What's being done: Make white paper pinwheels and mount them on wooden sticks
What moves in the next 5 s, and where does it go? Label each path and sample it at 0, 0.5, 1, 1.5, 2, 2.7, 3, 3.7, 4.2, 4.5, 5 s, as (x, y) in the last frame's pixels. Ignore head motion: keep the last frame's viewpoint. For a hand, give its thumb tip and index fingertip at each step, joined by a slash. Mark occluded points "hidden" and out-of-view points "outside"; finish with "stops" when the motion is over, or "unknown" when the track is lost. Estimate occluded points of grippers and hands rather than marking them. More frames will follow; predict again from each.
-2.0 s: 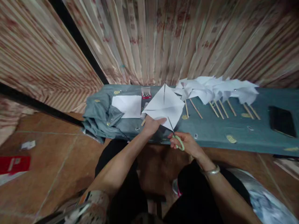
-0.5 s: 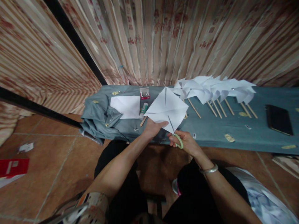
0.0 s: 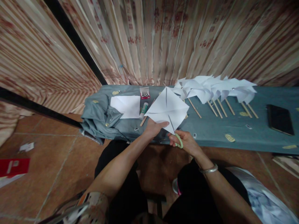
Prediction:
white paper square with diagonal slits: (167, 111) (168, 111) (168, 111) (167, 112) (161, 108) (174, 121) (180, 115) (162, 101) (165, 102) stops
green-handled scissors: (175, 133) (175, 132) (175, 132) (174, 134) (188, 133) (196, 122) (201, 116) (184, 127) (173, 132) stops
left hand: (171, 122)/(165, 116) (171, 122)/(165, 116) (171, 122)/(164, 116) (169, 121)/(164, 117) (162, 116)/(159, 112) (168, 124)/(167, 121) (167, 114)/(169, 115) (162, 113)/(158, 109) (164, 114)/(160, 110) (166, 115)/(161, 112) (165, 116)/(161, 113)
right hand: (168, 138)/(170, 141) (168, 138)/(170, 141) (167, 137)/(172, 142) (169, 138)/(169, 141) (183, 136)/(179, 136) (186, 125)/(185, 122) (189, 117)/(191, 114) (179, 124)/(174, 125) (168, 135)/(167, 140) stops

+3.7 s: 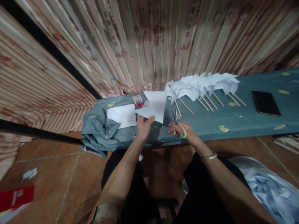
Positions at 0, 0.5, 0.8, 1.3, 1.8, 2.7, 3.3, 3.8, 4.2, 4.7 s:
white paper square with diagonal slits: (154, 106) (157, 107) (157, 108) (158, 108) (157, 108) (159, 109) (161, 111) (163, 112) stops
green-handled scissors: (178, 126) (168, 134) (169, 134) (169, 133) (168, 134) (169, 133) (168, 132) stops
left hand: (156, 117)/(152, 115) (158, 118)/(154, 115) (160, 119)/(155, 116) (159, 120)/(155, 117) (158, 119)/(155, 116) (160, 121)/(157, 118) (161, 122)/(159, 119) (163, 124)/(160, 122) stops
right hand: (172, 125)/(169, 127) (165, 137)/(165, 142) (165, 137)/(164, 141) (165, 137)/(165, 141) (164, 139)/(166, 141) (164, 138)/(165, 140) (164, 137)/(166, 139) (164, 135)/(167, 139) stops

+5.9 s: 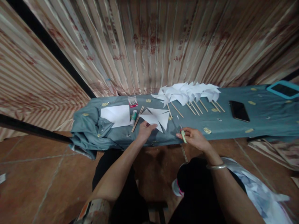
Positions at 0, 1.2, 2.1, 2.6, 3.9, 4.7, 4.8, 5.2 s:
green-handled scissors: (182, 132) (190, 121) stops
green and white glue stick: (134, 117) (133, 117) (150, 122) (166, 119) (165, 112) (160, 112) stops
white glue stick cap: hidden hidden (145, 127) (143, 127) (133, 120) stops
left hand: (158, 124)/(154, 122) (135, 125)/(135, 121) (145, 126)/(146, 123) (146, 125)/(145, 125) (161, 134)/(161, 124) stops
right hand: (175, 136)/(178, 134) (188, 124)/(191, 124) (161, 124)/(160, 119) (168, 115)/(168, 120) (165, 112)/(166, 113) (158, 115)/(160, 115) stops

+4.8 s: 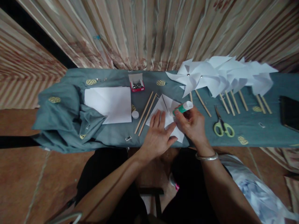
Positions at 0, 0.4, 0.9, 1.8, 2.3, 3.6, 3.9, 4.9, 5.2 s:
green and white glue stick: (182, 109) (180, 108) (177, 109) (185, 110) (182, 112) (176, 112) (176, 111) (182, 114) (182, 113)
right hand: (175, 112)/(178, 110) (173, 112)/(176, 110) (171, 114)/(173, 110) (179, 111)/(181, 110) (176, 116)/(178, 114) (169, 117)/(172, 112) (168, 116)/(172, 111) (174, 118)/(177, 113) (176, 116)/(178, 109)

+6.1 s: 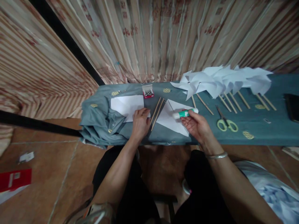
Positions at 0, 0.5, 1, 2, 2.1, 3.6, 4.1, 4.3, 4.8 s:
green and white glue stick: (185, 114) (176, 116) (173, 119) (162, 112) (153, 107) (153, 110) stops
white glue stick cap: (148, 114) (159, 115) (161, 117) (152, 115) (145, 111) (149, 115) stops
left hand: (148, 118)/(150, 110) (160, 118)/(159, 112) (162, 120)/(160, 113) (157, 116)/(156, 112) (149, 112)/(148, 109) (175, 127)/(176, 127) (174, 127)/(178, 122) stops
right hand: (187, 110)/(186, 112) (178, 117)/(178, 114) (176, 120)/(175, 116) (180, 119)/(177, 114) (184, 119)/(180, 114) (187, 127)/(183, 122) (182, 120)/(181, 121) stops

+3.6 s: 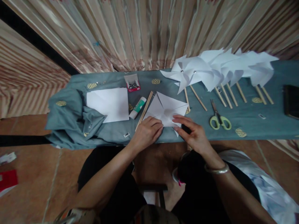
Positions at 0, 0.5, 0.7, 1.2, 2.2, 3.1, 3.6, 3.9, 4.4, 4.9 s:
white paper square with diagonal slits: (165, 111) (163, 109) (163, 109) (163, 109) (163, 108) (165, 110) (169, 112) (172, 113) (179, 113) (180, 114)
left hand: (163, 128)/(164, 127) (162, 128)/(166, 122) (162, 129)/(167, 124) (162, 128)/(167, 124) (161, 128)/(166, 125) (162, 127)/(165, 124) (161, 127)/(166, 123) (161, 127)/(168, 122) (176, 138)/(177, 129) (174, 135)/(173, 134)
right hand: (176, 128)/(172, 122) (171, 119)/(170, 120) (170, 118)/(169, 119) (169, 117)/(169, 118) (167, 122)/(162, 115) (180, 111)/(179, 99) (185, 106)/(183, 98) (193, 109)/(191, 102) (199, 110)/(199, 107) (201, 114)/(199, 106)

